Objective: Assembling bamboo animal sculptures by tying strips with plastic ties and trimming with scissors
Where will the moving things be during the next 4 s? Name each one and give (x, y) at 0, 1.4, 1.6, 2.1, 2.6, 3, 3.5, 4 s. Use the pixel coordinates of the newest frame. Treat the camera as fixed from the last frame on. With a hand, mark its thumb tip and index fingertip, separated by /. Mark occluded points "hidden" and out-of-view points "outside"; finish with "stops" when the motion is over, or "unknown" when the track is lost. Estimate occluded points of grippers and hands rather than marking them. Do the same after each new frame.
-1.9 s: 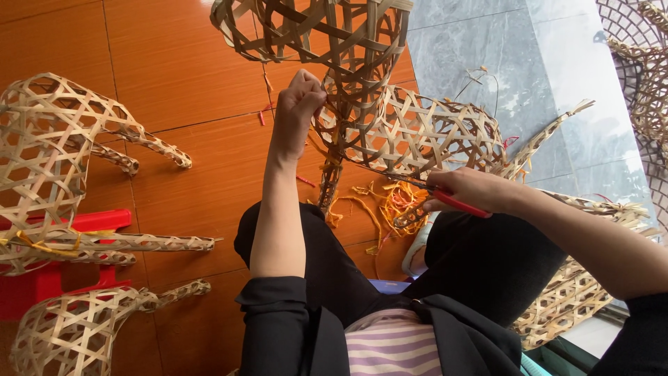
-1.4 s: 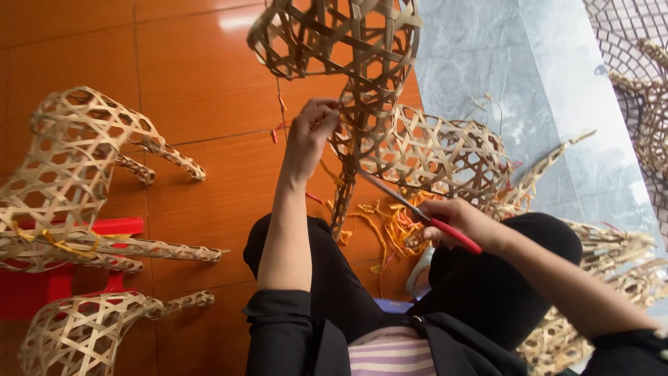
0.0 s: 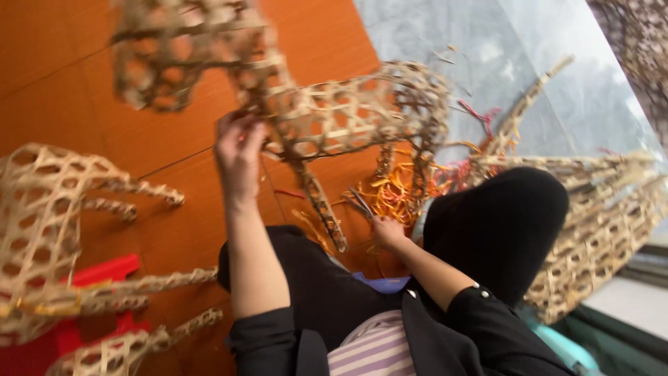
woven bamboo horse frame: (297, 110) (294, 112) (290, 116) (276, 132) (276, 132) (276, 132) (276, 132) (287, 112)
woven bamboo leg tube: (514, 120) (482, 140) (504, 138) (277, 85) (244, 174) (256, 181) (287, 200) (255, 230)
left hand: (266, 125)/(263, 120) (277, 168)/(268, 156) (278, 167)/(270, 154) (218, 128)/(186, 91) (148, 145)/(89, 155) (154, 138)/(123, 132) (186, 129)/(172, 116) (135, 175)/(133, 144)
right hand: (367, 231)/(372, 223) (448, 170)/(461, 178) (464, 172)/(468, 178) (414, 130)/(408, 101) (341, 207)/(330, 179) (331, 220)/(320, 192) (288, 218)/(277, 193) (293, 177)/(294, 165)

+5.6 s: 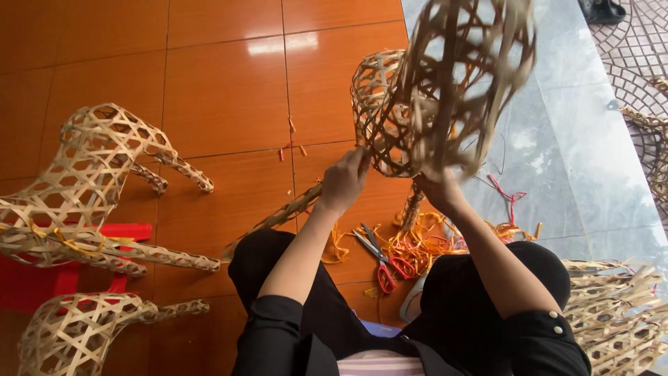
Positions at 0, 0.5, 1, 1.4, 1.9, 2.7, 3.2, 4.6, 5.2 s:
woven bamboo horse frame: (407, 115) (410, 120) (419, 124) (420, 124) (428, 128) (421, 126) (417, 131) (405, 116) (394, 119)
woven bamboo leg tube: (303, 202) (323, 194) (315, 194) (328, 200) (315, 191) (319, 208) (371, 168) (363, 156) (359, 154)
left hand: (372, 158)/(368, 147) (376, 159)/(370, 150) (381, 172)/(377, 167) (376, 166)/(369, 158) (386, 170)/(373, 170) (382, 166)/(369, 174) (384, 161)/(376, 183) (366, 128)/(373, 152) (350, 128)/(356, 164)
right hand: (422, 179)/(415, 172) (454, 142)/(439, 154) (474, 137)/(443, 139) (451, 154)/(448, 123) (455, 145)/(489, 101) (459, 133)/(485, 97) (454, 133)/(482, 96) (456, 159)/(441, 144) (439, 137)/(441, 121)

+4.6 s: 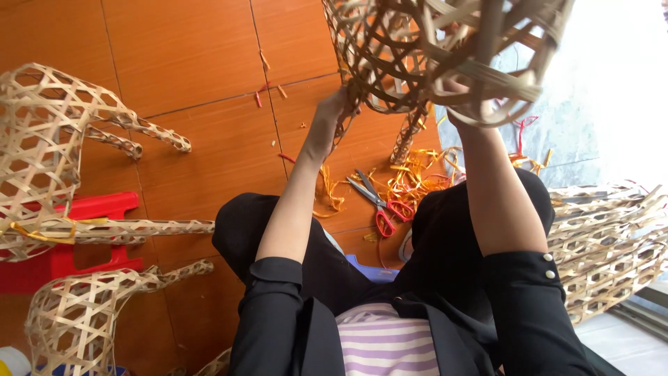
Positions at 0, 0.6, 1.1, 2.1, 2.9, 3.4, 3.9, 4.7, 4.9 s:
woven bamboo horse frame: (391, 57) (381, 63) (380, 59) (368, 57) (374, 80) (380, 84) (258, 129) (298, 73) (309, 81)
woven bamboo leg tube: (344, 115) (343, 113) (342, 122) (327, 159) (331, 142) (326, 141) (232, 155) (320, 172) (327, 180)
short orange plastic tie: hidden hidden hidden hidden hidden hidden hidden (380, 101) (364, 130)
left hand: (345, 80)/(356, 108) (326, 82)/(339, 124) (325, 76)/(343, 104) (322, 100)/(338, 124) (319, 96)/(341, 119) (330, 96)/(350, 111) (253, 107)/(262, 103) (335, 123)/(338, 127) (337, 130)/(338, 126)
right hand: (454, 103)/(436, 87) (433, 79)/(435, 59) (417, 108)/(424, 81) outside (435, 65)/(453, 10) (447, 79)/(464, 38) (365, 154)/(358, 154) (396, 124)/(390, 97) (375, 147)/(375, 145)

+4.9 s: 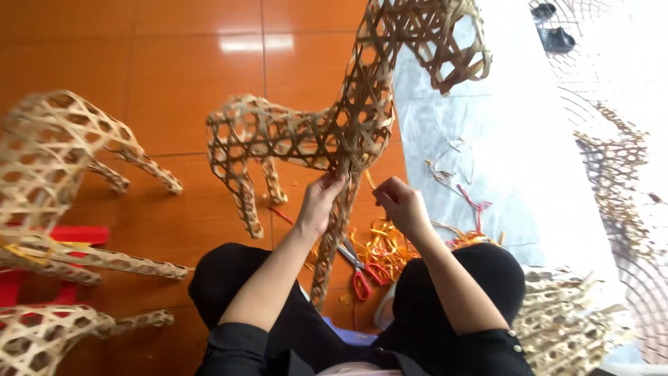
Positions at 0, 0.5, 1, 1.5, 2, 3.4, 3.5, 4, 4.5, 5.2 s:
woven bamboo horse frame: (334, 134) (341, 145) (354, 146) (345, 150) (354, 155) stops
woven bamboo leg tube: (340, 214) (345, 223) (359, 221) (352, 229) (364, 236) stops
short orange plastic tie: (369, 180) (370, 184) (366, 182) (359, 187) (353, 185) (368, 190) (367, 194) (359, 189) (362, 190) (364, 192)
left hand: (346, 177)/(346, 175) (347, 181)/(348, 180) (350, 201)/(358, 177) (341, 197)/(351, 189) (338, 189)/(339, 189) (366, 197)/(363, 196) (363, 196)/(357, 195) (355, 185)/(351, 185) (344, 193)/(339, 203) (355, 201)/(358, 201)
right hand: (378, 196)/(377, 194) (378, 192)/(379, 192) (366, 185)/(365, 184) (363, 194)/(358, 185) (373, 193)/(367, 191) (371, 185)/(369, 183) (368, 195)/(370, 193) (369, 189)/(359, 174) (374, 188)/(380, 192) (367, 209)/(369, 208)

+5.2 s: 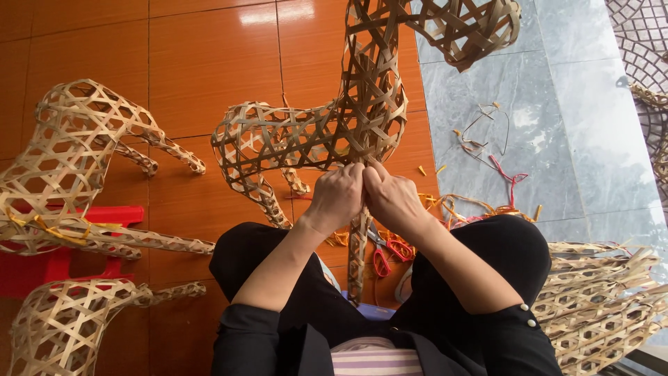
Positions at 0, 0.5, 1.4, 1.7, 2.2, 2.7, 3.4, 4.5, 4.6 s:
woven bamboo horse frame: (338, 134) (338, 134) (338, 134) (338, 134) (352, 126) (326, 114) (326, 96) (314, 102) (314, 102)
woven bamboo leg tube: (359, 221) (359, 221) (359, 221) (359, 221) (362, 191) (369, 163) stops
short orange plastic tie: (364, 166) (368, 175) (360, 157) (365, 159) (364, 133) stops
tangled bunch of orange plastic ties: (337, 236) (337, 236) (337, 236) (337, 236) (337, 236) (337, 236) (336, 194) (375, 158) (376, 158)
left hand: (358, 176)/(361, 177) (370, 177)/(368, 177) (372, 165)/(373, 164) (364, 163)/(364, 171) (362, 146)/(342, 116) (353, 122)/(333, 131) (344, 115)/(339, 118) (368, 173)/(365, 169) (368, 174)/(364, 170)
right hand: (369, 184)/(371, 183) (369, 175)/(367, 170) (382, 169)/(373, 159) (381, 166)/(382, 164) (357, 228)/(363, 214) (377, 196)/(394, 192) (354, 203)/(351, 201) (362, 183)/(366, 179) (362, 181)/(364, 178)

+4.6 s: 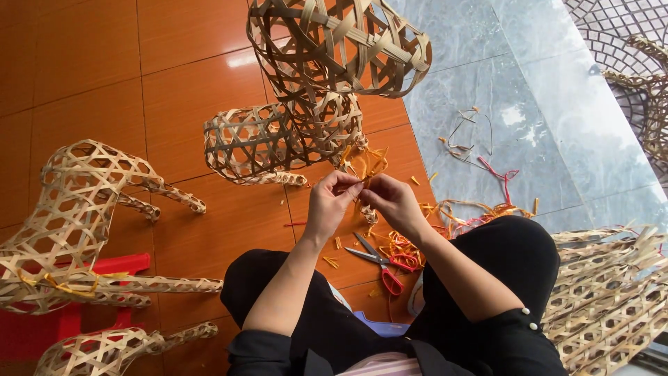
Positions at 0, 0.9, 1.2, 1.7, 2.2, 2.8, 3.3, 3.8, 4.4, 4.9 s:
tangled bunch of orange plastic ties: (365, 170) (370, 182) (374, 186) (391, 202) (362, 185) (425, 209) (436, 197) (503, 190) (422, 197) (528, 155)
left hand: (363, 187)/(359, 184) (372, 194)/(371, 198) (375, 196)/(372, 202) (385, 220)/(381, 223) (364, 189)/(367, 192) (410, 230)/(414, 234) (416, 241)/(420, 252) (429, 308)/(416, 309) (410, 219)/(406, 184) (385, 209)/(394, 222)
right hand: (358, 194)/(360, 191) (382, 188)/(385, 180) (401, 167)/(404, 164) (464, 126)/(464, 128) (493, 152)/(495, 164) (505, 120)/(514, 128) (485, 120)/(484, 111) (594, 111)/(584, 103) (455, 130)/(449, 119) (593, 99)/(587, 91)

